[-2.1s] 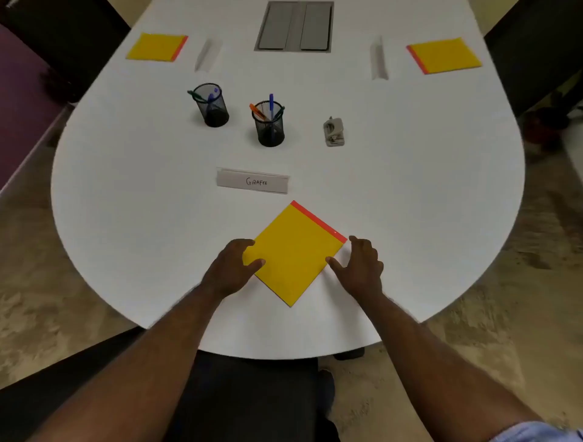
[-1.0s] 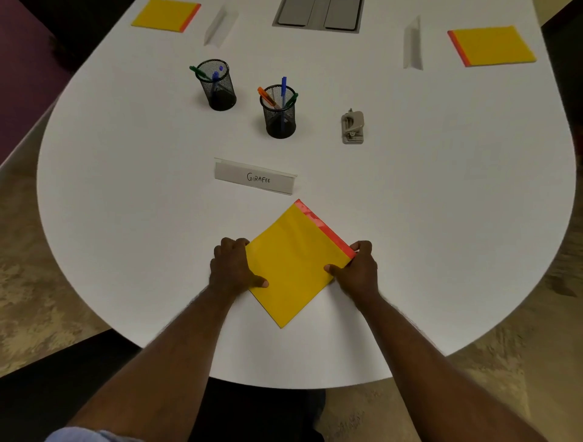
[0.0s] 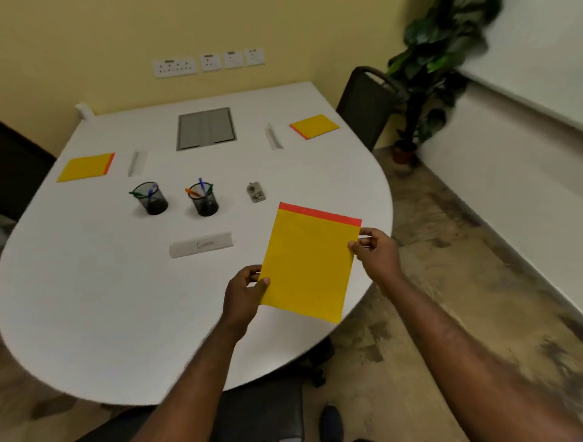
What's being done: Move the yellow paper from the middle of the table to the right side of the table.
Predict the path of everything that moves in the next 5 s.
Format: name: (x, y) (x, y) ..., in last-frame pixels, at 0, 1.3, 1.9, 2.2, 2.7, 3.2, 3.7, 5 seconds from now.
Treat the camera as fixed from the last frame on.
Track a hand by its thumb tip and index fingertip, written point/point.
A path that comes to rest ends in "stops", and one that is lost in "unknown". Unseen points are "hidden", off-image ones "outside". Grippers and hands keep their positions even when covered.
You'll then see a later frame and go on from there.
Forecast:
yellow notepad with red strip: (309, 262) (515, 195) (491, 127) (473, 103) (434, 64) (385, 47) (341, 51) (281, 87)
left hand: (269, 278)/(269, 268) (486, 204)/(482, 196) (468, 133)/(469, 127) (458, 106)/(456, 102) (429, 68)/(428, 64) (386, 49)/(383, 47) (350, 52)/(346, 50) (291, 87)/(283, 89)
right hand: (355, 243)/(359, 233) (563, 188)/(561, 184) (522, 119)/(523, 115) (497, 89)/(497, 85) (451, 50)/(448, 48) (392, 32)/(390, 30) (344, 38)/(341, 37) (278, 77)/(275, 77)

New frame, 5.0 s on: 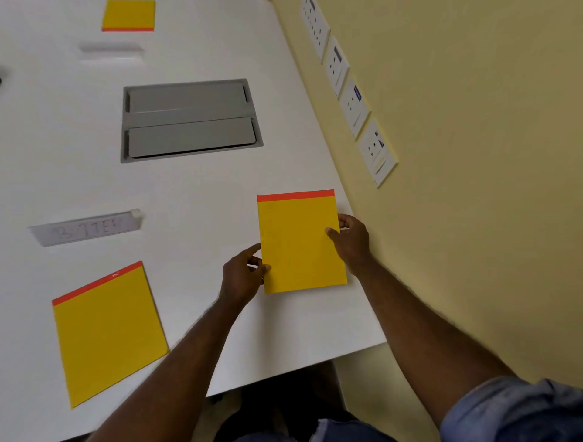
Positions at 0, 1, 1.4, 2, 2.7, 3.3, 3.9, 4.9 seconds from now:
yellow notepad with red strip: (301, 241) (316, 220) (321, 220) (327, 219) (327, 219) (327, 219) (327, 219) hidden
yellow notepad with red strip: (108, 330) (108, 330) (108, 330) (108, 330) (114, 326) (120, 315) (264, 245) (322, 216)
left hand: (268, 265)/(263, 243) (302, 242)/(299, 234) (309, 240)/(291, 231) (141, 303)/(118, 292) (87, 335)/(55, 348) (66, 328)/(75, 322) (232, 258)/(225, 246) (299, 226)/(298, 213)
right hand: (326, 229)/(330, 222) (318, 228)/(338, 206) (323, 231)/(342, 208) (207, 287)/(218, 260) (149, 335)/(155, 297) (157, 315)/(166, 285) (290, 254)/(299, 232) (329, 229)/(343, 213)

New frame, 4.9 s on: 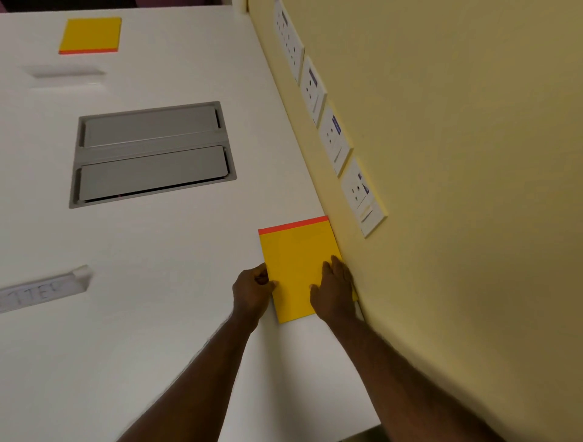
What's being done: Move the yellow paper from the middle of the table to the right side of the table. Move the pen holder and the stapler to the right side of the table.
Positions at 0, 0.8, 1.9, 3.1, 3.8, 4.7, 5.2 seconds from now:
left hand: (274, 281)/(274, 263) (244, 303)/(228, 278) unknown
right hand: (312, 281)/(329, 258) (269, 286)/(275, 257) outside unknown

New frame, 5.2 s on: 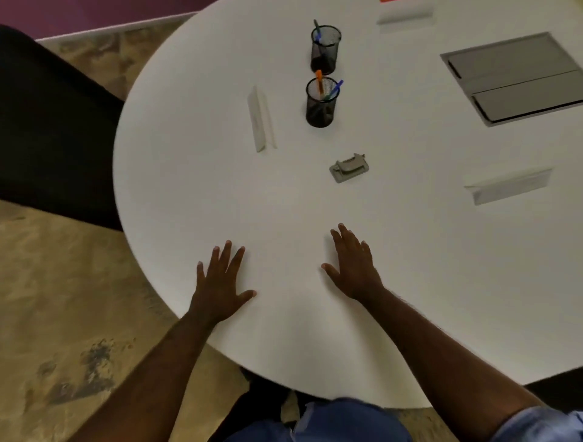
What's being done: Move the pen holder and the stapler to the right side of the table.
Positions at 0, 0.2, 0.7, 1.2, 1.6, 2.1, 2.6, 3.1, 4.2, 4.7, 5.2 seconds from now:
grey metal hole punch (stapler): (349, 168) (349, 168) (348, 168) (341, 171) (280, 208) (252, 213) (245, 195) (244, 199) (244, 258) (295, 354) outside
black mesh pen holder with orange, blue and green pens: (321, 101) (321, 101) (321, 101) (321, 101) (321, 101) (321, 101) (321, 101) (323, 102) (340, 238) (406, 434) outside
left hand: (259, 289)/(239, 246) (257, 277)/(242, 231) (258, 274)/(244, 229) (257, 270)/(243, 228) (264, 213)/(259, 205) (249, 201)/(257, 200) (239, 183)/(250, 182) (237, 189)/(247, 187) (238, 256)/(247, 247) (293, 370)/(304, 361) outside
right hand: (325, 262)/(337, 230) (334, 231)/(353, 205) (353, 164)/(350, 174) (346, 169)/(341, 170) (285, 201)/(287, 206) (283, 175)/(285, 183) (315, 115)/(347, 105) (307, 112)/(332, 97) (314, 260)/(351, 231) outside outside

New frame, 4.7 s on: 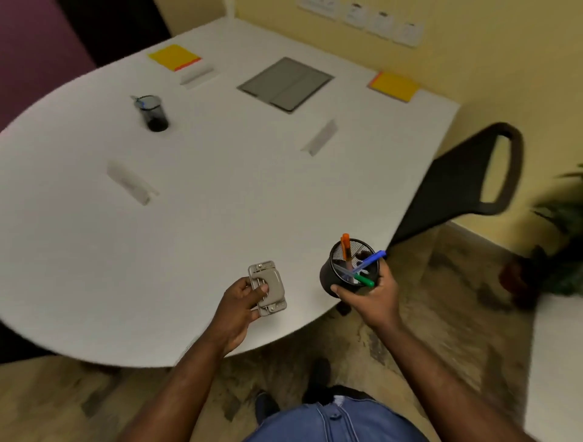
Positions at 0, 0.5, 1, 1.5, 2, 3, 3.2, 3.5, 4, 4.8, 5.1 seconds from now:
grey metal hole punch (stapler): (268, 288) (438, 313) outside outside (573, 109) (456, 73) (437, 75) (418, 72) (401, 68) (396, 72) (393, 72)
black mesh pen holder with orange, blue and green pens: (349, 268) (549, 350) outside outside outside (476, 62) (449, 59) (408, 53) (375, 51) (365, 48) (365, 49)
left hand: (270, 288)/(274, 280) (422, 308)/(423, 301) (565, 298)/(557, 292) outside (560, 108)/(555, 107) (443, 81)/(437, 83) (424, 84)/(419, 86) (406, 86)/(401, 87) (392, 83)/(387, 84) (388, 87)/(383, 89) (384, 87)/(381, 88)
right hand: (339, 292)/(367, 260) (512, 358)/(555, 348) outside outside outside (466, 77)/(468, 65) (440, 73)/(440, 62) (402, 68)/(402, 59) (370, 62)/(370, 54) (360, 63)/(363, 57) (373, 73)/(373, 76)

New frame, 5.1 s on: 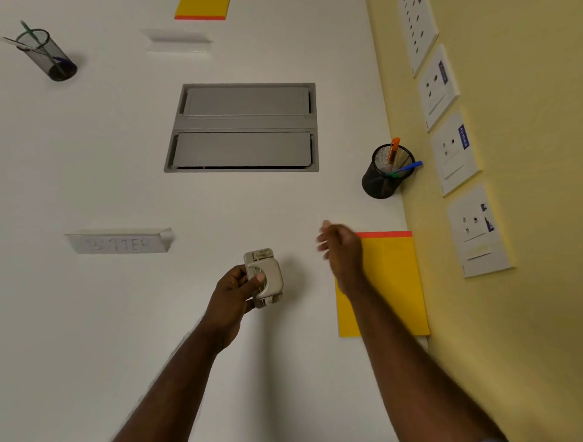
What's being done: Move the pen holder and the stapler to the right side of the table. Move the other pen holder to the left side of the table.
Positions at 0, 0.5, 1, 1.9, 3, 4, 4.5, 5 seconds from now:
grey metal hole punch (stapler): (264, 277) (260, 279) (372, 218) (383, 222) hidden hidden hidden hidden
left hand: (261, 276)/(265, 269) (247, 283)/(242, 273) (237, 348)/(209, 290) (198, 345)/(183, 299) unknown
right hand: (325, 227)/(321, 232) (277, 267)/(276, 270) (378, 215)/(377, 216) (323, 248)/(330, 249) unknown

